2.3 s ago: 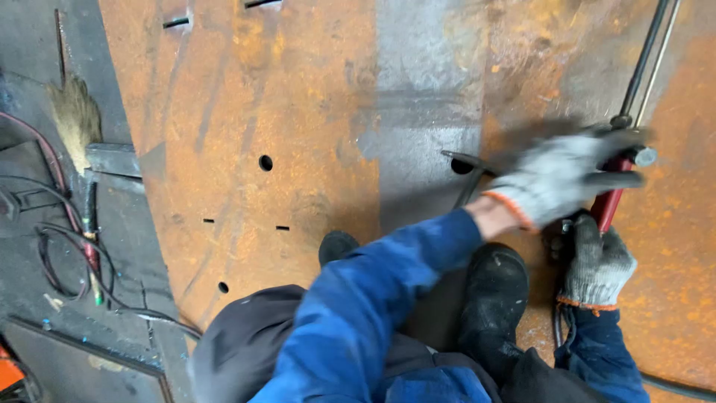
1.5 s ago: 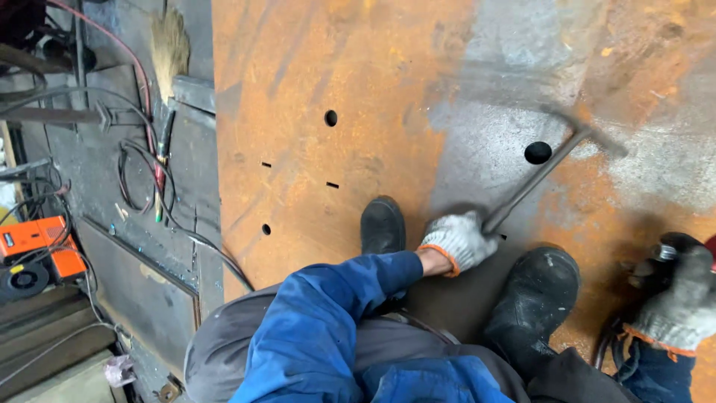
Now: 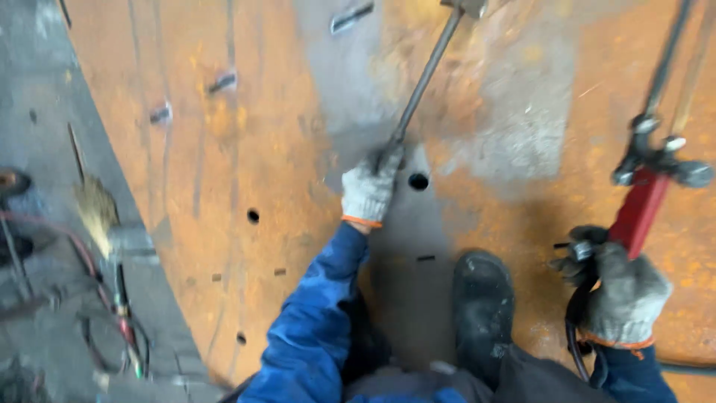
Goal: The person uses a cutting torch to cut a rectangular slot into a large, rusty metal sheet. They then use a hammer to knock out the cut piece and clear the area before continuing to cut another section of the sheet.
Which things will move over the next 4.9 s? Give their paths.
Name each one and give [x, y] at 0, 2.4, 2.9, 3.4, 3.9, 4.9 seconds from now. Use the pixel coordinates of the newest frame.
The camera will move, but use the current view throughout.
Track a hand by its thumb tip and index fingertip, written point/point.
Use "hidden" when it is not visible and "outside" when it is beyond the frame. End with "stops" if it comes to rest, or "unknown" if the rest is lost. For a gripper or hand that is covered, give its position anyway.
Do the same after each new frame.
metal chipping hammer: [421, 87] [304, 244] [287, 244] [279, 346] [287, 375] [287, 375]
cutting torch with red handle: [656, 140] hidden hidden [652, 361] [610, 294] [597, 329]
left hand: [396, 149]/[394, 153] [290, 284]/[280, 281] [281, 288]/[274, 288] [284, 368]/[277, 374] outside outside/[626, 388]

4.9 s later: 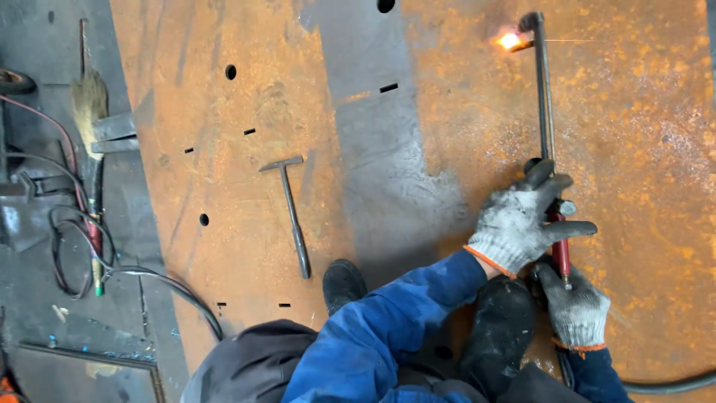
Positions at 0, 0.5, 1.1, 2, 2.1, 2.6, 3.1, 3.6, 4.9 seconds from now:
left hand: [588, 233]/[565, 182] [594, 233]/[576, 199] [577, 234]/[568, 212] [579, 237]/[576, 215] [576, 236]/[575, 216] [569, 233]/[567, 214] stops
right hand: [543, 271]/[563, 262] [551, 274]/[567, 272] [538, 279]/[558, 276] [536, 280]/[549, 277] [535, 281]/[550, 280] [531, 282]/[546, 280] [530, 279]/[544, 280] stops

